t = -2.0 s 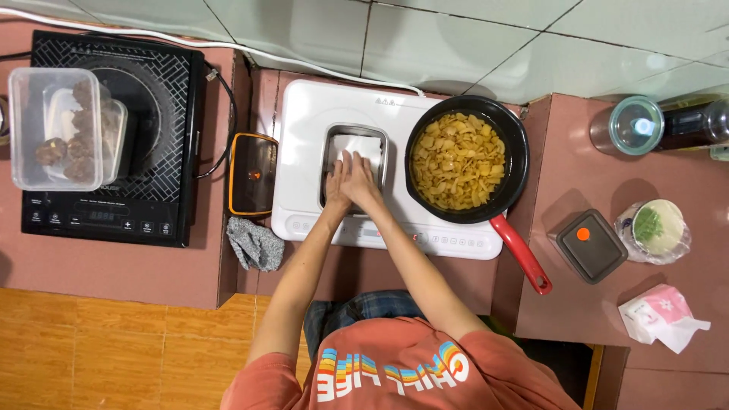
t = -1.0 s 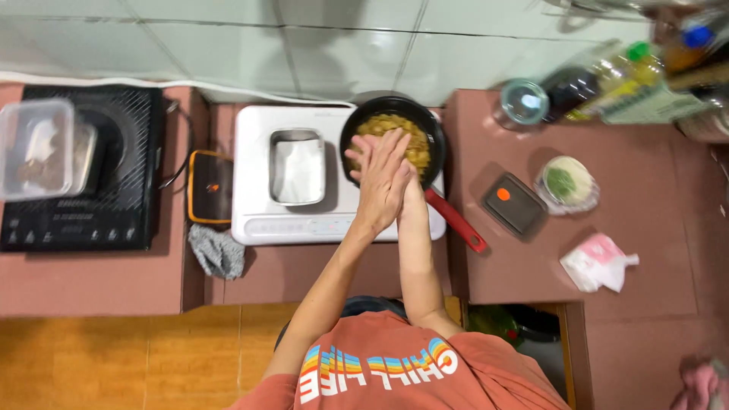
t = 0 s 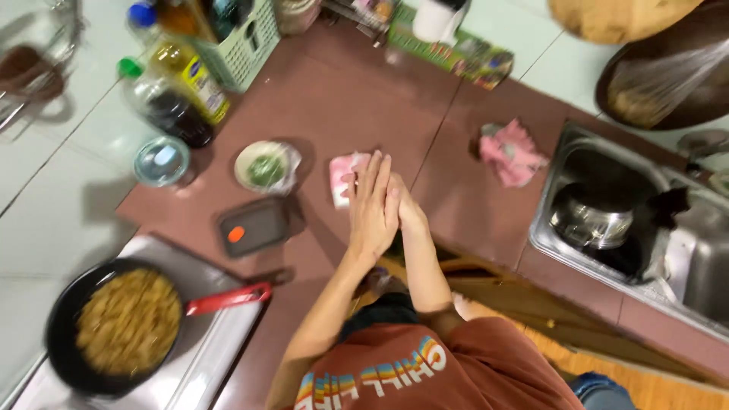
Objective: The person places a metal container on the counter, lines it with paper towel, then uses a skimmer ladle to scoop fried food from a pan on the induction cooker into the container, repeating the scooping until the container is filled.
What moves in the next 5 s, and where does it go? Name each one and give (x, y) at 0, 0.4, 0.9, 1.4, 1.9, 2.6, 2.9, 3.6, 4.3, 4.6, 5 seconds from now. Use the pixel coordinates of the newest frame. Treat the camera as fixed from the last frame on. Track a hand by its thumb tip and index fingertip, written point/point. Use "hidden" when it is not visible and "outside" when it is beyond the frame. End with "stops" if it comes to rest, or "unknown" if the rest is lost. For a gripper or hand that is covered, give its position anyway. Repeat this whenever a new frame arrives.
rectangular metal container: outside outside outside outside outside outside outside (141, 366) (151, 357) stops
wire skimmer ladle: hidden outside outside outside (264, 164) (145, 349) (138, 327) (144, 248) (143, 268) (143, 277) (143, 289)
left hand: (394, 186)/(386, 154) outside outside outside (281, 187)/(276, 183) (176, 376)/(168, 369) (153, 376)/(133, 373) (161, 405)/outside (173, 393)/(150, 394) (176, 385)/(157, 386) (177, 384)/(158, 382)
right hand: (375, 167)/(356, 165) outside outside outside (350, 67)/(341, 88) (296, 294)/(290, 302) (266, 309)/(265, 315) (239, 263)/(231, 255) (232, 285)/(229, 278) (236, 296)/(229, 290) (233, 301)/(230, 304)

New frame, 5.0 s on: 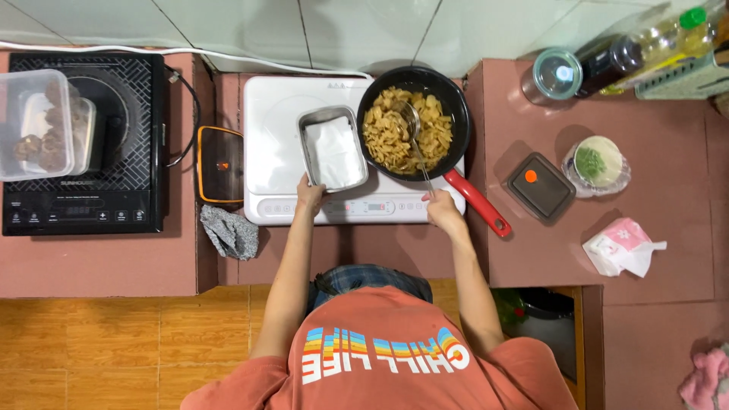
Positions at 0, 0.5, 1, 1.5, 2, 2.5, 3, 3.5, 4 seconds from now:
wire skimmer ladle: (406, 121) (398, 116) (412, 117) (408, 124) (398, 123) (406, 116) (415, 117) (422, 113) (421, 111)
right hand: (432, 202)/(423, 198) (438, 197)/(427, 197) (440, 194)/(429, 197) (440, 197)/(429, 201) (439, 194)/(428, 201) (442, 194)/(433, 195) (444, 202)/(435, 207) stops

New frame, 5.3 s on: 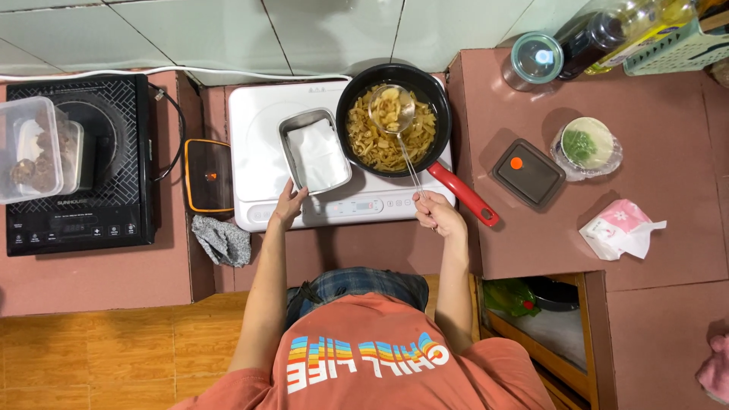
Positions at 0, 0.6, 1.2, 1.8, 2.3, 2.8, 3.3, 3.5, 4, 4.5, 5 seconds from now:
wire skimmer ladle: (392, 110) (396, 107) (390, 114) (399, 110) (379, 111) (405, 96) (411, 92) (418, 84) stops
right hand: (421, 197)/(415, 200) (426, 193)/(419, 196) (429, 189)/(423, 194) (425, 187)/(418, 191) (423, 200)/(417, 199) (436, 195)/(430, 196) (443, 192)/(435, 191) (452, 190)/(443, 189) stops

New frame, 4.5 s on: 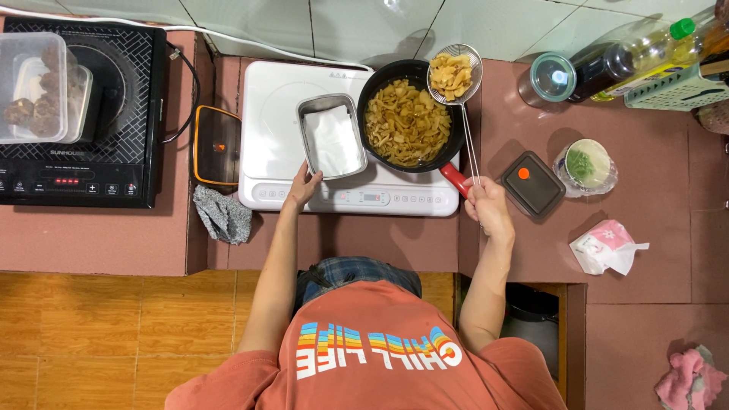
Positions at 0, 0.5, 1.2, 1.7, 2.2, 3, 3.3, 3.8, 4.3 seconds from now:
wire skimmer ladle: (454, 75) (454, 77) (451, 78) (443, 82) (438, 86) (438, 91) (439, 94) (438, 89) (392, 98)
right hand: (474, 186)/(464, 184) (474, 185)/(464, 184) (472, 186)/(462, 184) (467, 187)/(456, 186) (461, 187)/(451, 187) (461, 188)/(450, 190) (460, 191)/(450, 192) (459, 190)/(448, 190) (434, 190)/(425, 191)

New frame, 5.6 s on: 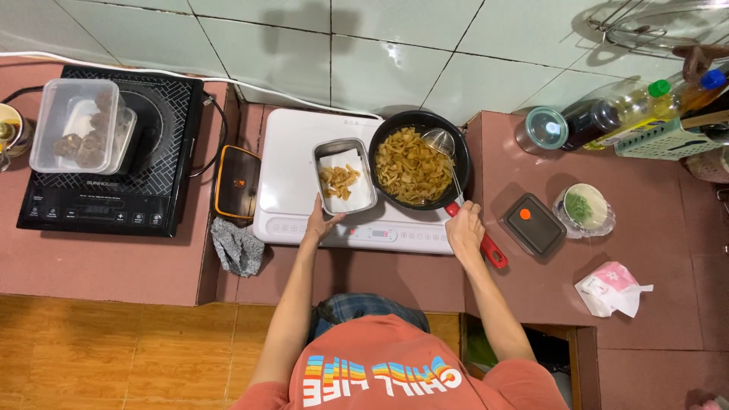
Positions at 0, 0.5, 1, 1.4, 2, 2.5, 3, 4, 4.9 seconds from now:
wire skimmer ladle: (439, 146) (439, 162) (426, 159) (421, 155) (432, 140) (443, 131) (444, 130) (431, 135) (425, 143)
left hand: (347, 216)/(318, 191) (347, 214)/(317, 191) (345, 215)/(317, 192) (342, 214)/(316, 190) (342, 215)/(317, 191) (343, 215)/(318, 190) (345, 216)/(318, 192) (344, 218)/(315, 192) (325, 203)/(324, 193)
right hand: (460, 218)/(465, 211) (453, 234)/(460, 224) (443, 233)/(436, 225) (442, 222)/(435, 219) (452, 215)/(443, 214) (459, 216)/(450, 217) (460, 217)/(452, 217) (455, 221)/(446, 218) (448, 226)/(441, 226)

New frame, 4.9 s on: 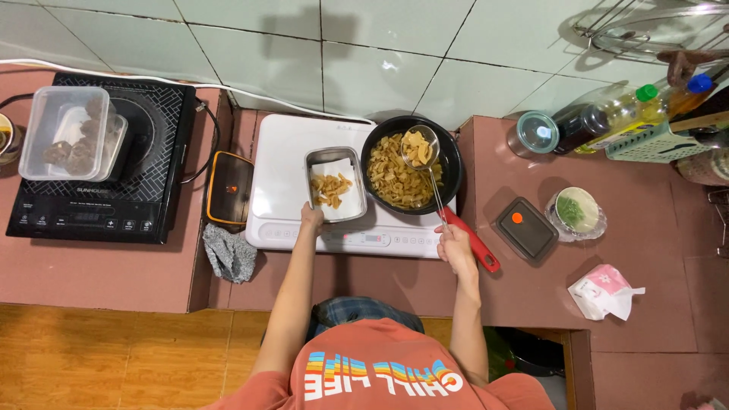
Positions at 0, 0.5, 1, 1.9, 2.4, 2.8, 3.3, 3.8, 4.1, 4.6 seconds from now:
rectangular metal container: (336, 186) (344, 170) (348, 169) (348, 169) (350, 171) stops
wire skimmer ladle: (420, 148) (422, 141) (429, 141) (421, 142) (416, 151) (430, 131) (431, 130) (430, 129) (423, 141) (428, 133)
left hand: (321, 209)/(320, 199) (334, 206)/(315, 185) (344, 203)/(329, 190) stops

